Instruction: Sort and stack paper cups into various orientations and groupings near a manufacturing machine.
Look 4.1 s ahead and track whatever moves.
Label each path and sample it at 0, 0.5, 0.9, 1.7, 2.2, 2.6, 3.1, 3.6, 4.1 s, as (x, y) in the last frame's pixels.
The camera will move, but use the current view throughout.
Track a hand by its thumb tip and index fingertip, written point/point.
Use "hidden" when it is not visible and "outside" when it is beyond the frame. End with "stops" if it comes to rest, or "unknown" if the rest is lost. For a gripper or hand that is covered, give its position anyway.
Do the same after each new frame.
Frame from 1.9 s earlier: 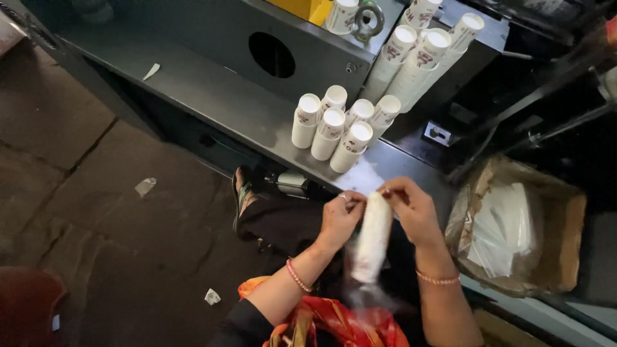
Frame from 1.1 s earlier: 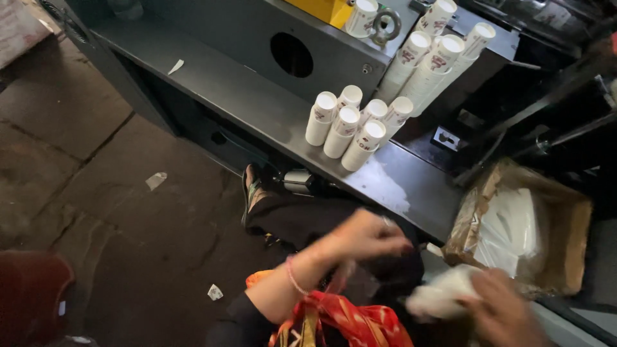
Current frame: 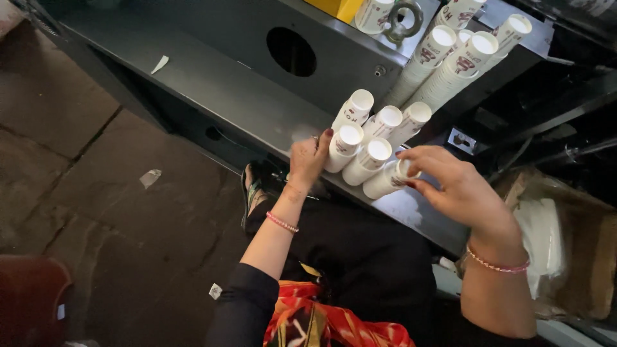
short stack of paper cups: (410, 123) (410, 123) (410, 123) (410, 125) (427, 185) (425, 203) stops
short stack of paper cups: (389, 179) (398, 183) stops
clear plastic sleeve: hidden hidden hidden hidden hidden hidden (424, 259) (410, 284) (406, 301)
left hand: (331, 132)/(323, 147) (326, 139)/(324, 147) (318, 162)/(320, 159) (371, 194)/(375, 188) (400, 185)/(405, 173) (408, 197)/(409, 189) (395, 217)/(391, 209) (412, 264)/(412, 249) (406, 291)/(404, 283)
right hand: (415, 185)/(406, 162) (386, 173)/(395, 163) (410, 179)/(414, 166) (424, 134)/(432, 119) (435, 187)/(451, 177) (440, 213)/(457, 203) (428, 285)/(415, 284) (410, 303)/(407, 299) (416, 319)/(415, 319)

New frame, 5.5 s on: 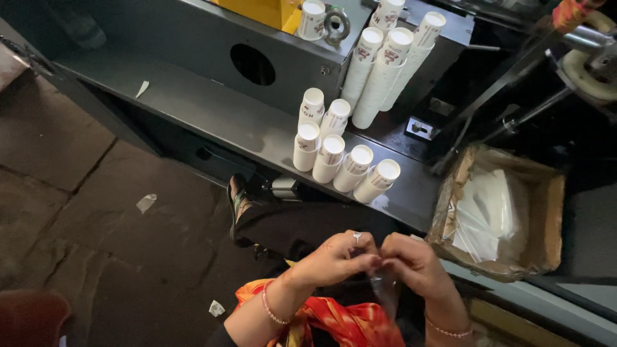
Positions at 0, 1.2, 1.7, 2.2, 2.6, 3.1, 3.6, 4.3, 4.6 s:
short stack of paper cups: (377, 180) (378, 193) (377, 275) (422, 262) hidden hidden hidden hidden hidden
clear plastic sleeve: (385, 284) (380, 191) (376, 271) (417, 264) hidden hidden hidden hidden hidden
long stack of paper cups: hidden hidden hidden hidden hidden hidden hidden (446, 156) (405, 167)
left hand: (376, 262)/(372, 265) (353, 199)/(354, 198) (375, 223)/(380, 222) (398, 240)/(401, 230) (366, 205)/(366, 203) (353, 215)/(352, 213) (364, 160)/(369, 169) (372, 203)/(360, 186) (374, 201)/(361, 180)
right hand: (388, 263)/(388, 263) (381, 189)/(384, 174) (393, 235)/(387, 232) (445, 271)/(448, 255) outside unknown

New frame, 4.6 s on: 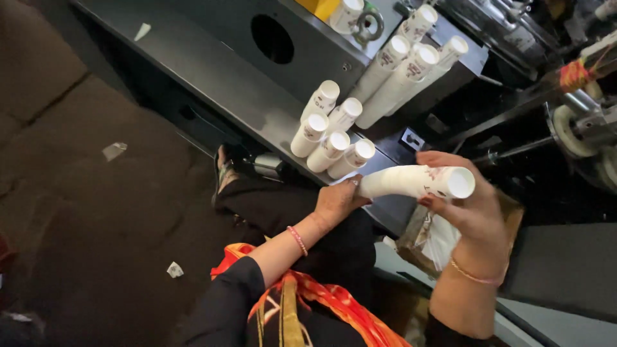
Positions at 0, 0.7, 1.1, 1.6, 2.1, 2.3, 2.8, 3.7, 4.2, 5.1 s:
long stack of paper cups: (415, 181) (410, 173) (409, 173) (426, 158) (400, 198) (379, 191) (382, 181) (369, 175) (381, 152) (381, 152)
short stack of paper cups: hidden hidden hidden hidden (383, 166) (393, 158) (396, 140) stops
small stack of a few paper cups: hidden hidden hidden hidden hidden hidden hidden hidden (416, 212) (397, 196)
left hand: (371, 204)/(362, 181) (349, 195)/(355, 187) (355, 197)/(370, 184) (362, 192)/(372, 182) (385, 167)/(382, 149) (373, 175)/(374, 164) (350, 185)/(357, 177) (354, 195)/(362, 184) (371, 203)/(373, 202) (379, 212)/(381, 208)
right hand: (423, 202)/(436, 166) (389, 188)/(399, 161) (389, 191)/(398, 164) (399, 177)/(410, 154) (377, 204)/(389, 183) (363, 204)/(372, 187) (370, 202)/(380, 183) (379, 185)/(388, 161) (412, 224)/(423, 194) (405, 213)/(419, 187)

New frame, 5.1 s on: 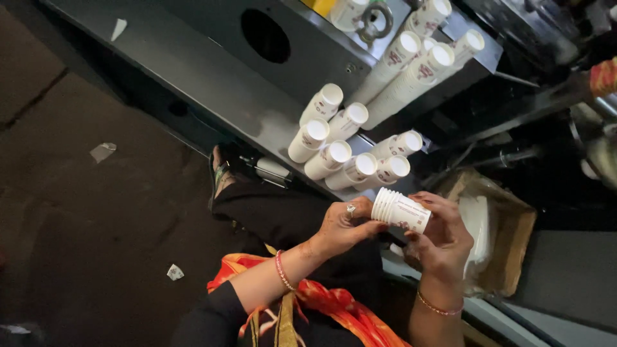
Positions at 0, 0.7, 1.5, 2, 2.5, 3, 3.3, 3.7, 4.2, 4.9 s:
small stack of a few paper cups: (401, 211) (323, 153) (460, 45) (428, 62) (472, 156) hidden hidden hidden hidden hidden
tall stack of paper cups: (410, 85) (410, 85) (410, 85) (408, 85) (439, 172) (408, 183) (406, 184) (404, 178) (481, 211) (375, 188)
short stack of paper cups: hidden hidden hidden hidden hidden hidden hidden hidden (393, 174) (404, 168)
left hand: (381, 227)/(383, 221) (310, 177)/(315, 171) (365, 212)/(368, 209) (367, 218)/(368, 216) (353, 214)/(354, 211) (346, 208)/(355, 199) (351, 207)/(366, 196) (351, 205)/(366, 192) (373, 198)/(388, 183) (348, 209)/(360, 193)
right hand: (411, 232)/(425, 202) (358, 9)/outside (434, 57)/(461, 35) (399, 86)/(421, 60) (427, 186)/(441, 161) (390, 194)/(403, 171) (389, 198)/(401, 177) (384, 193)/(395, 175) (427, 199)/(452, 181) (372, 206)/(377, 192)

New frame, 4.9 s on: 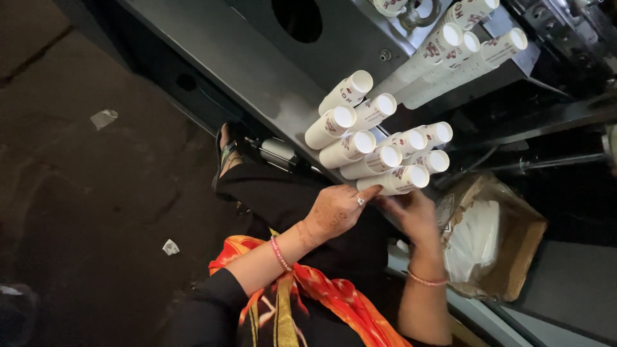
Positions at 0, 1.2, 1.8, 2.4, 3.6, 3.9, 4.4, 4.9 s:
tall stack of paper cups: (394, 180) (393, 121) stops
tall stack of paper cups: (472, 66) (467, 62) (480, 63) (416, 188) (415, 182) (417, 184) (459, 181) (497, 221)
left hand: (363, 200)/(377, 184) (384, 200)/(393, 194) (380, 195)/(383, 187) (351, 201)/(354, 200) (360, 194)/(358, 186) (349, 188)/(350, 187) (357, 198)/(363, 198) (361, 198)/(366, 201)
right hand: (386, 199)/(391, 185) (481, 53)/(500, 33) (434, 96)/(460, 69) (382, 198)/(397, 179) (424, 186)/(447, 165) (421, 204)/(436, 174) (383, 202)/(396, 188) (416, 210)/(437, 191)

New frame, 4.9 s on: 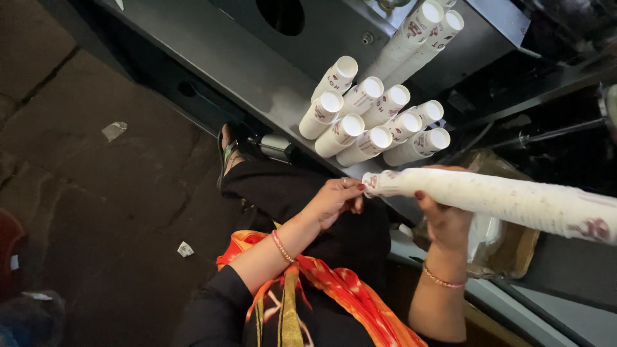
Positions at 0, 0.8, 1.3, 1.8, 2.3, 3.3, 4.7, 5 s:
long stack of paper cups: (402, 126) (402, 126) (402, 126) (402, 126) (402, 126) (401, 115) (392, 115) (392, 115)
tall stack of paper cups: (496, 198) (399, 181) (405, 166) (406, 164) (486, 165) (380, 169) stops
short stack of paper cups: hidden hidden hidden hidden (391, 163) (411, 140) stops
single paper cup: (378, 183) hidden hidden hidden (415, 186) (415, 186) outside outside
left hand: (361, 186)/(367, 189) (345, 184)/(353, 184) (359, 178)/(357, 181) (375, 175)/(370, 185) (378, 177)/(370, 186) (384, 148)/(384, 145) (393, 252)/(388, 250) (393, 252)/(389, 249)
right hand: (414, 192)/(434, 172) (370, 190)/(375, 171) (371, 187)/(376, 169) (386, 182)/(397, 152) (430, 171)/(449, 146) (376, 184)/(382, 169) outside (443, 36)/(455, 14)

